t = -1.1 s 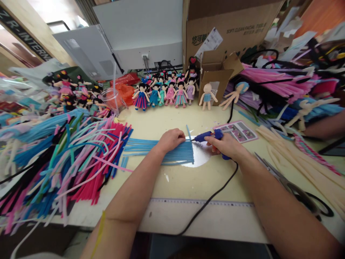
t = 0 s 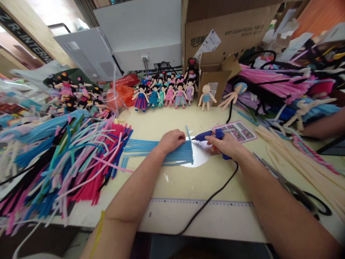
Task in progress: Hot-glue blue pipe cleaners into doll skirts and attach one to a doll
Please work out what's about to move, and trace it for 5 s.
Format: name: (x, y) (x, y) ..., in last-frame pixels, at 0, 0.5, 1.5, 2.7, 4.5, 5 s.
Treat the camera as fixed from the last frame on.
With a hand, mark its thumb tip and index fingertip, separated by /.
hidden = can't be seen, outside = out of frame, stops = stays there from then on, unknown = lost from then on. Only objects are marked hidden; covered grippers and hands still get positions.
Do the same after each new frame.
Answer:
blue hot glue gun: (209, 136) (207, 137) (206, 134) (207, 136) hidden (210, 128)
left hand: (183, 140)/(184, 142) (183, 140)/(185, 141) (186, 138)/(185, 141) (184, 140)/(185, 141) (337, 153)/outside outside

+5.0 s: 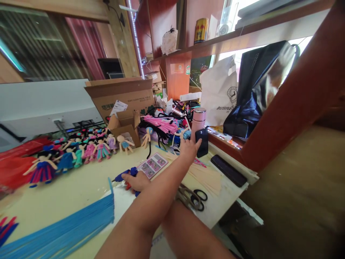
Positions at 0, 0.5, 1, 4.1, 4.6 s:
blue hot glue gun: (127, 174) (131, 177) (99, 201) hidden (96, 221)
left hand: (195, 146)/(201, 140) (128, 167)/(133, 158) (73, 232)/(80, 220) unknown
right hand: (122, 176)/(126, 185) (123, 182)/(127, 179) (120, 184)/(122, 188) unknown

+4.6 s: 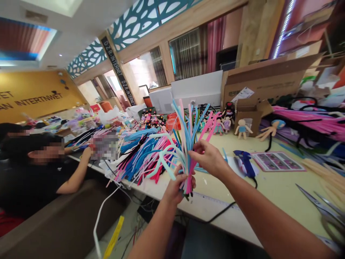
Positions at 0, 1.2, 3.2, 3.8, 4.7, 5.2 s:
bunch of mixed-color pipe cleaners: (187, 155) (195, 156) (197, 153) (178, 155) (171, 173) (143, 149)
bunch of light blue pipe cleaners: (190, 137) (207, 135) (211, 133) (265, 136) (232, 135) (237, 152)
left hand: (188, 175)/(188, 168) (194, 175)/(189, 168) (200, 166)/(196, 170) (182, 164)/(183, 174) (177, 184)/(180, 186) (144, 152)/(139, 148)
right hand: (188, 152)/(194, 150) (200, 151)/(199, 155) (205, 138)/(203, 153) (250, 132)/(243, 137) (217, 136)/(221, 138) (228, 145)/(228, 148)

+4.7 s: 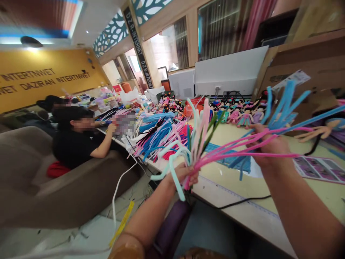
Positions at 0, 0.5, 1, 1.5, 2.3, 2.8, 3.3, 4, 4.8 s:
bunch of mixed-color pipe cleaners: (195, 155) (161, 130) (164, 129) (164, 129) hidden hidden hidden hidden hidden
bunch of light blue pipe cleaners: (272, 126) (272, 147) (247, 161) (248, 167) (242, 165) (242, 168) (284, 223) (243, 168) (231, 162)
left hand: (194, 167)/(196, 170) (160, 133)/(156, 129) (186, 150)/(188, 149) (179, 133)/(179, 137) (183, 137)/(185, 131) (219, 147)/(247, 138) (264, 204)/(301, 195) (249, 176)/(241, 180) (240, 159)/(241, 159)
right hand: (250, 125)/(254, 128) (260, 138)/(260, 141) (235, 150)/(232, 149) (233, 155)/(231, 154) (237, 160)/(232, 152) (236, 169)/(236, 166) (244, 190)/(251, 195) (297, 176)/(281, 177) (236, 186)/(238, 180)

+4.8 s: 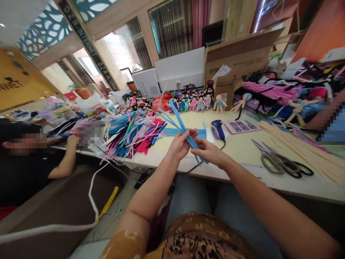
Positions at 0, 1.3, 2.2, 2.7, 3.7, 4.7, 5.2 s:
blue hot glue gun: (218, 129) hidden (218, 117) (219, 124) stops
bunch of light blue pipe cleaners: (185, 135) (180, 119) stops
left hand: (190, 130)/(190, 130) (185, 116)/(185, 115) (198, 127)/(203, 125) (199, 126)/(200, 127) (200, 127)/(202, 128) stops

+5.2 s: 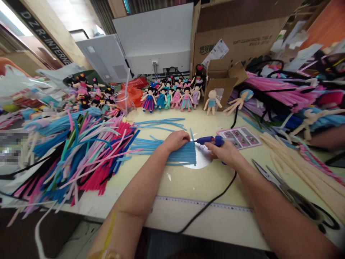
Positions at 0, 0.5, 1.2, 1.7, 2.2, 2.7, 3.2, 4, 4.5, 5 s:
left hand: (186, 140)/(189, 142) (187, 141)/(190, 143) (187, 140)/(190, 143) (187, 141)/(190, 143) (186, 141)/(190, 143) (185, 139)/(189, 139) (187, 145)/(190, 142) (183, 160)/(183, 160) (181, 157)/(182, 156) (171, 130)/(174, 129)
right hand: (205, 143)/(207, 148) (205, 144)/(208, 152) (204, 145)/(206, 150) (204, 145)/(205, 149) (204, 145)/(205, 149) (206, 144)/(207, 148) (206, 144)/(205, 148) (208, 142)/(208, 141) stops

